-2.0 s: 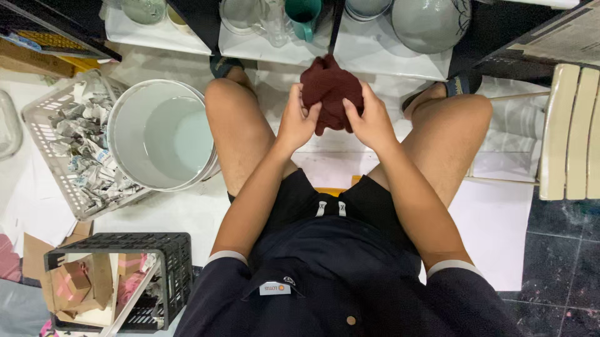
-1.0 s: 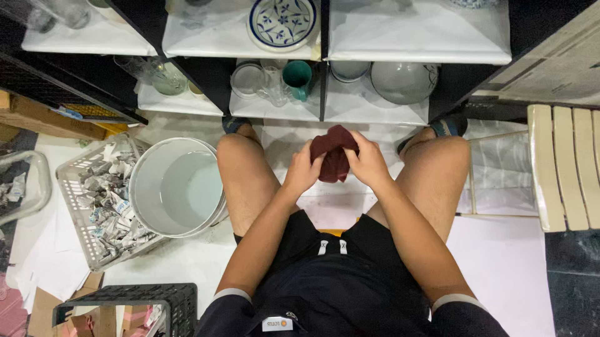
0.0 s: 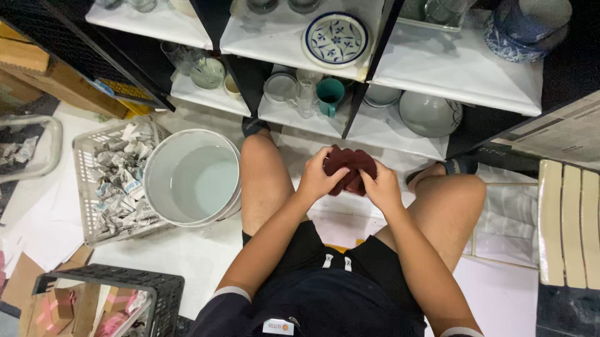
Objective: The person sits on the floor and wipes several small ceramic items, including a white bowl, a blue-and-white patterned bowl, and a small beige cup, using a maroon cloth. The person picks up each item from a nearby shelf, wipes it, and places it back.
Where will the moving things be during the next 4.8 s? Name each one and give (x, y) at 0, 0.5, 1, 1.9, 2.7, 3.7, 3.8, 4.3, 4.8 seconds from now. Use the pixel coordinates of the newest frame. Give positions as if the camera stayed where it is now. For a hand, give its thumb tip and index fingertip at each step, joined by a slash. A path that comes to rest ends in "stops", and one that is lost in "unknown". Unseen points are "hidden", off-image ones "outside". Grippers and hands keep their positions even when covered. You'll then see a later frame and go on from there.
maroon cloth: (350, 168) (344, 169) (344, 163) (341, 161) (346, 156) (351, 164) (350, 167) (350, 163) (357, 164)
left hand: (347, 168)/(338, 149) (337, 165)/(338, 151) (340, 170)/(338, 151) (331, 160)/(326, 146) (329, 166)/(332, 149) (339, 162)/(339, 150) (341, 162)/(339, 149) (339, 163)/(332, 150) (345, 168)/(346, 150)

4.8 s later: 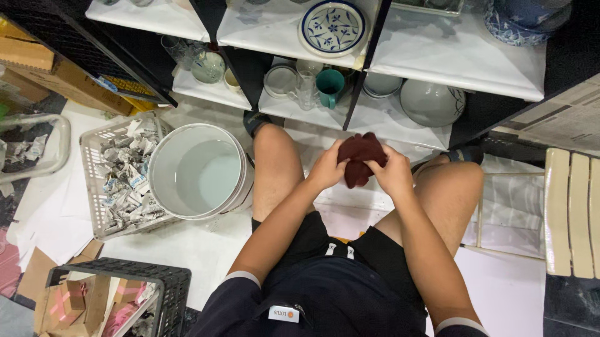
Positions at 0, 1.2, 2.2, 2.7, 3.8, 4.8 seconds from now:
maroon cloth: (361, 155) (353, 159) (344, 154) (368, 193) (350, 158) (318, 165)
left hand: (348, 160)/(349, 142) (345, 161)/(347, 143) (340, 164)/(339, 146) (361, 177)/(364, 187) (331, 148)/(331, 152) (319, 156)/(318, 157)
right hand: (367, 161)/(373, 149) (362, 165)/(363, 150) (353, 167)/(360, 147) (388, 145)/(389, 135) (379, 150)/(357, 144) (393, 129)/(384, 139)

